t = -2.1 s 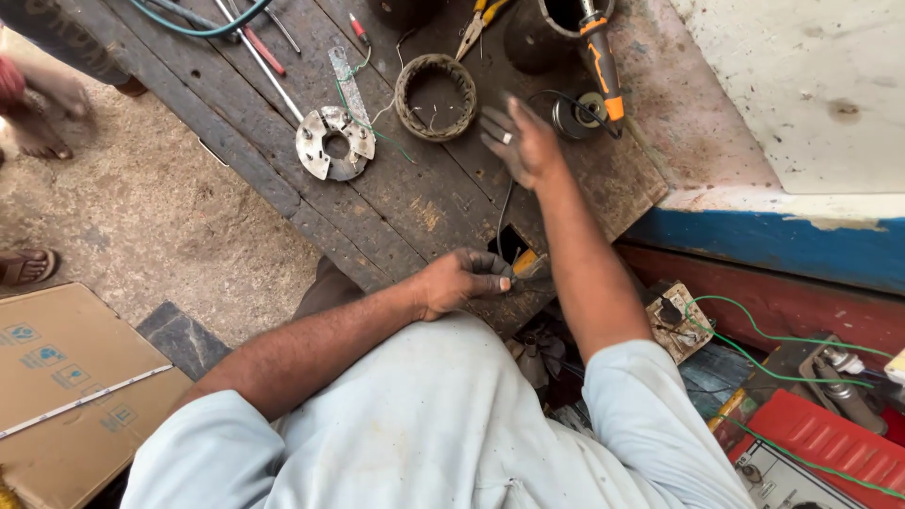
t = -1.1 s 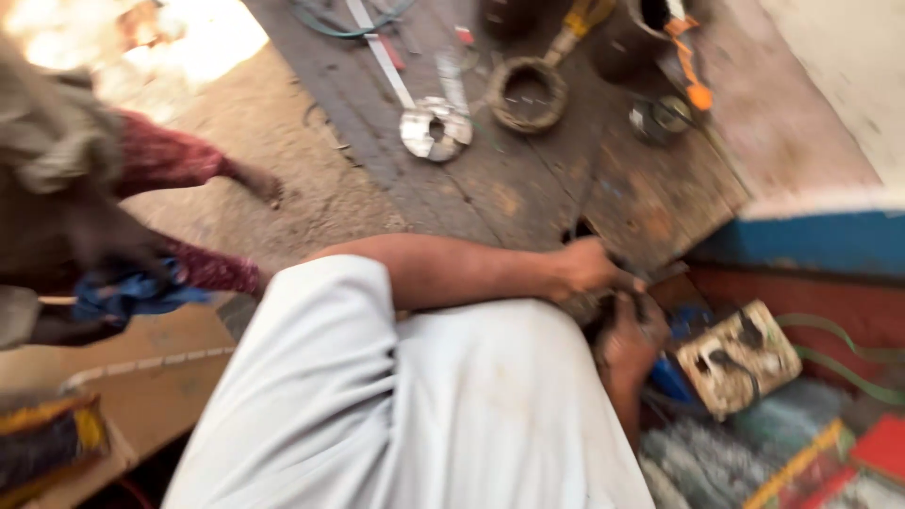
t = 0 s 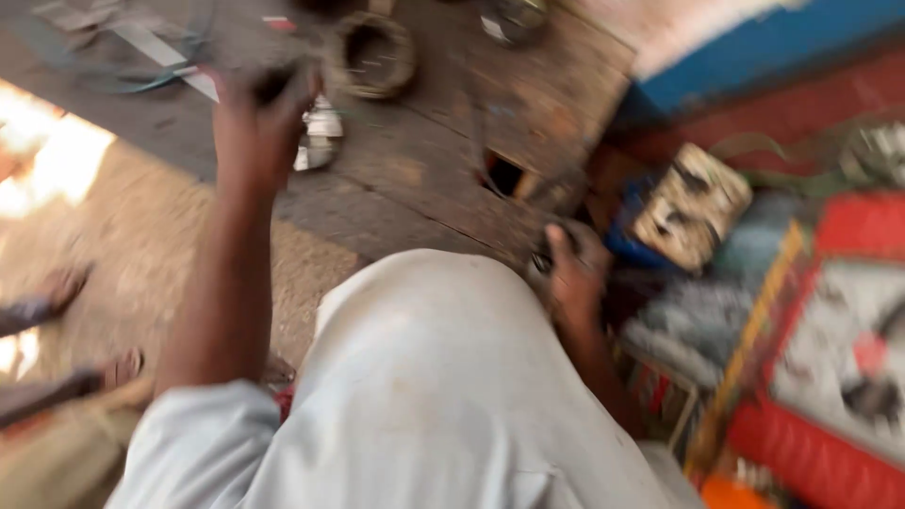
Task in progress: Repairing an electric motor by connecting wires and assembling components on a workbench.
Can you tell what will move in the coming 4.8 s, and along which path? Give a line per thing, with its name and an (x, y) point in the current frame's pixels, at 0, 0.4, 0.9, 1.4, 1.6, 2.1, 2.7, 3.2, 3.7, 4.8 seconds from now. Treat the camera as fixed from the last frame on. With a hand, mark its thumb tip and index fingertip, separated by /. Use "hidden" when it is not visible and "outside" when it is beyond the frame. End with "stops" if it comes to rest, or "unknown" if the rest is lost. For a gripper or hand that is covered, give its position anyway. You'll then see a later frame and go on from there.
black test lead wire: (553, 211) (560, 217) (547, 218) (550, 227) (558, 219) (554, 212) (589, 213) (595, 211) (592, 213) (626, 164)
black test lead wire: (559, 211) (565, 220) (555, 221) (556, 228) (563, 219) (560, 211) (595, 211) (602, 210) (598, 211) (634, 161)
left hand: (328, 89)/(313, 95) (502, 209)/(500, 203) (540, 229)/(540, 223) (510, 217)/(509, 216) (474, 212)/(466, 210) (354, 231)/(347, 226) (296, 209)/(290, 205) (277, 200)/(273, 196) (287, 247)/(282, 244) (138, 273)/(147, 272)
right hand: (551, 228)/(552, 225) (551, 232)/(548, 229) (540, 239)/(537, 235) (548, 237)/(552, 233) (551, 240)/(552, 237) (550, 235)/(552, 230) (581, 230)/(582, 227) (590, 228)/(589, 228) (587, 230)/(589, 232) (623, 186)/(620, 195)

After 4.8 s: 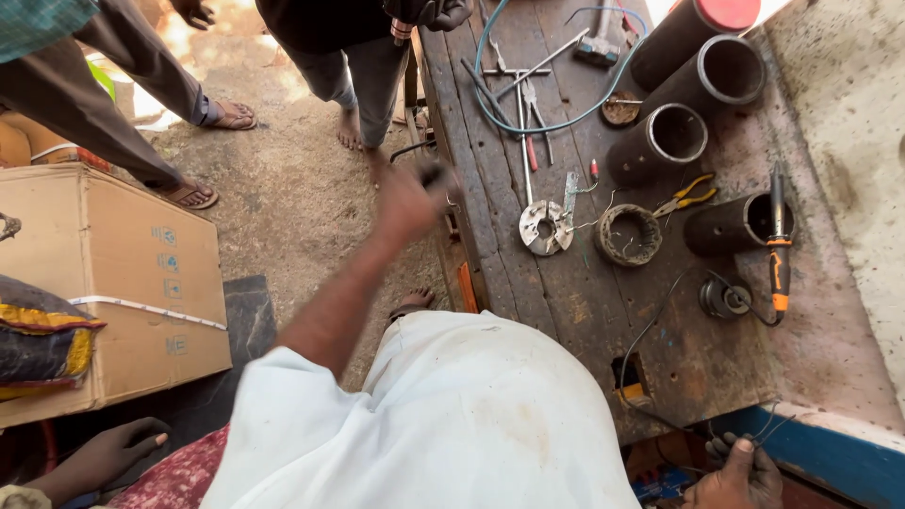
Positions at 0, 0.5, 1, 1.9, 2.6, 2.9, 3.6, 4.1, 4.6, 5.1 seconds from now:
dark claw-pole rotor with copper slip rings: hidden (440, 24) (442, 74) (444, 150) stops
black test lead wire: (758, 430) (757, 439) (746, 442) (741, 440) (735, 438) stops
black test lead wire: (766, 434) (765, 444) (753, 445) (748, 446) (742, 443) stops
left hand: (458, 178)/(449, 179) outside/(406, 3) unknown
right hand: (744, 442)/(728, 444) (748, 446)/(740, 448) (732, 453)/(731, 452) (726, 453)/(723, 455) (723, 445)/(715, 450) (720, 445)/(711, 449) stops

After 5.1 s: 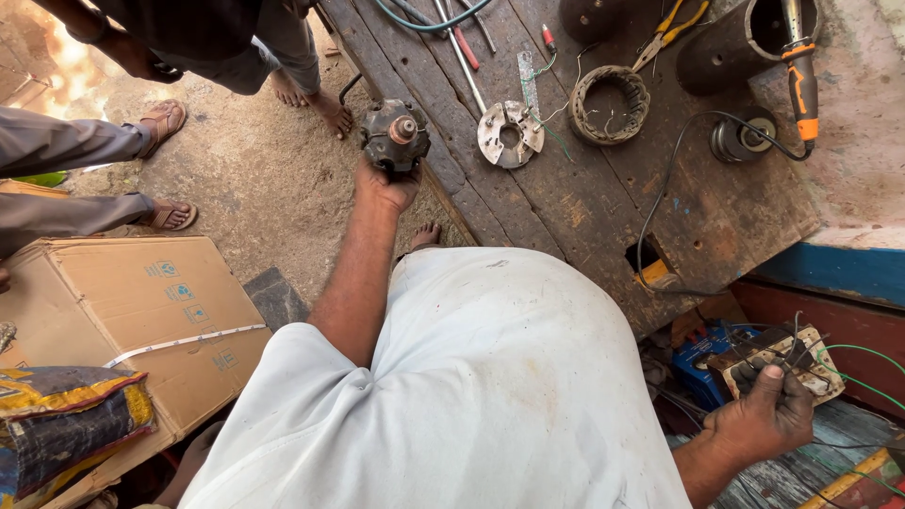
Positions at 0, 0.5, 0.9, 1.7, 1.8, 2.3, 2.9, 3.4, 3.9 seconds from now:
dark claw-pole rotor with copper slip rings: (394, 136) (400, 131) (558, 147) (760, 222) (751, 219) (771, 218) (738, 194) stops
black test lead wire: (788, 352) (785, 354) (748, 377) (758, 391) (758, 392) (760, 383) (756, 370) (761, 370) (738, 311)
black test lead wire: (797, 356) (793, 359) (755, 379) (764, 395) (765, 397) (767, 389) (764, 376) (768, 375) (744, 316)
left hand: (379, 148)/(398, 136) (379, 143)/(397, 132) (487, 96)/(489, 109) (726, 173)/(701, 185) (721, 171)/(692, 182) (729, 170)/(706, 181) (665, 191)/(665, 186) (661, 200)/(659, 188) (721, 312)/(713, 307)
right hand: (774, 368)/(770, 374) (770, 366)/(767, 372) (755, 384)/(756, 383) (751, 407)/(752, 406) (752, 407)/(752, 406) (753, 399)/(754, 396) (749, 386)/(751, 385) (754, 385)/(756, 383) (729, 329)/(731, 324)

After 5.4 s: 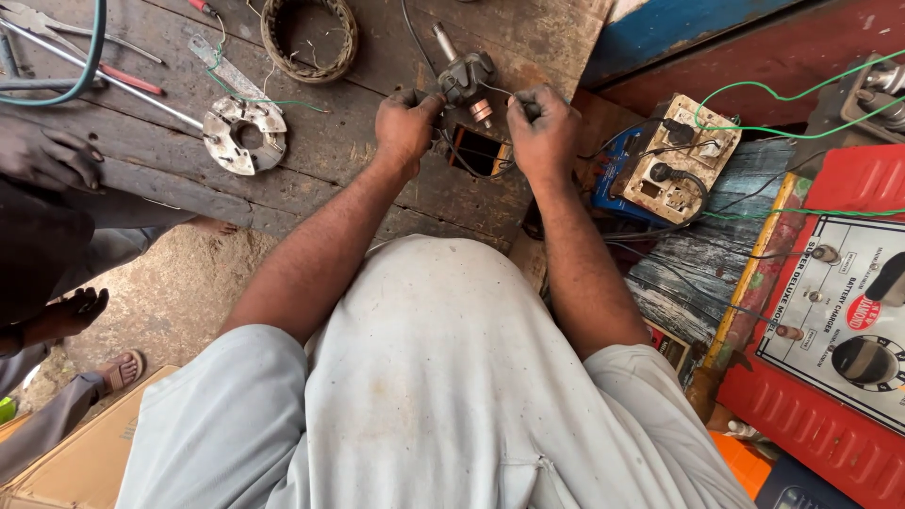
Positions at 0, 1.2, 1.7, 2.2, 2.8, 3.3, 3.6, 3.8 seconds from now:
black test lead wire: (424, 96) (428, 94) (428, 98) (425, 99) (484, 118) (519, 116) (551, 109) (556, 109)
black test lead wire: (515, 98) (510, 94) (507, 90) (505, 100) (527, 121) (528, 131) (566, 104) (574, 108)
left hand: (440, 98)/(440, 105) (441, 100)/(440, 109) (439, 104)/(440, 108) (442, 102)/(442, 103) (501, 112)/(498, 117) (523, 120)/(520, 125) (556, 121)/(549, 127) (564, 132)/(557, 138)
right hand: (513, 99)/(518, 104) (508, 97)/(516, 100) (507, 94)/(513, 99) (501, 99)/(517, 81) (517, 124)/(527, 114) (558, 154)/(566, 139) (752, 145)/(756, 135) (752, 126)/(761, 113)

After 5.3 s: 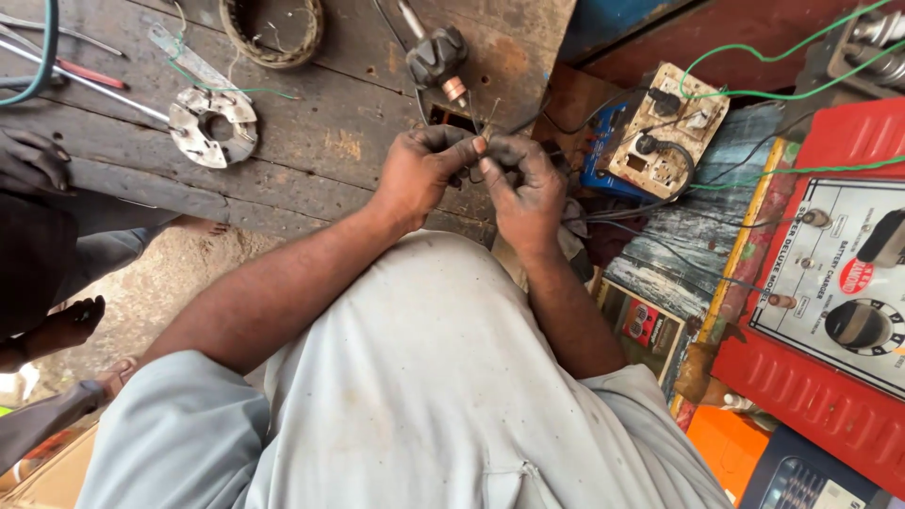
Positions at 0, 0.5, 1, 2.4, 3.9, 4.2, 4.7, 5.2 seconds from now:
black test lead wire: (474, 130) (385, 68) (395, 47) (400, 42) (399, 40) (399, 40) (411, 71) (427, 102)
black test lead wire: (489, 139) (527, 116) (520, 118) (491, 62) (486, 98) (485, 97) (514, 120) (530, 111)
left hand: (480, 142)/(481, 151) (386, 73)/(389, 77) (394, 46)/(392, 50) (395, 39)/(389, 47) (394, 36)/(386, 49) (393, 37)/(386, 50) (415, 70)/(409, 75) (431, 107)/(418, 105)
right hand: (485, 160)/(495, 149) (531, 133)/(534, 123) (521, 129)/(525, 117) (493, 72)/(495, 55) (489, 106)/(489, 96) (488, 105)/(488, 96) (513, 126)/(513, 119) (521, 121)/(520, 116)

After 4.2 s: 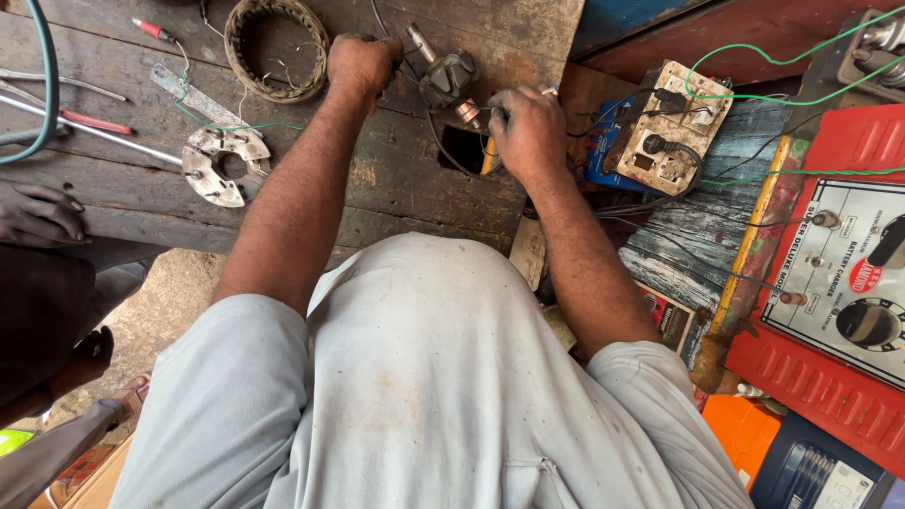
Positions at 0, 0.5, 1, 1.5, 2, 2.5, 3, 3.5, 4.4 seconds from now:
black test lead wire: (403, 52) (416, 83) (433, 114) stops
black test lead wire: (492, 109) (522, 132) (538, 123) (496, 95) (493, 96) (497, 102) stops
left hand: (398, 49)/(390, 62) (421, 83)/(414, 87) (437, 120)/(423, 117) stops
right hand: (494, 117)/(494, 108) (521, 138)/(520, 131) (528, 133)/(527, 128) (505, 97)/(503, 92) (502, 96)/(500, 91) (505, 105)/(504, 99) stops

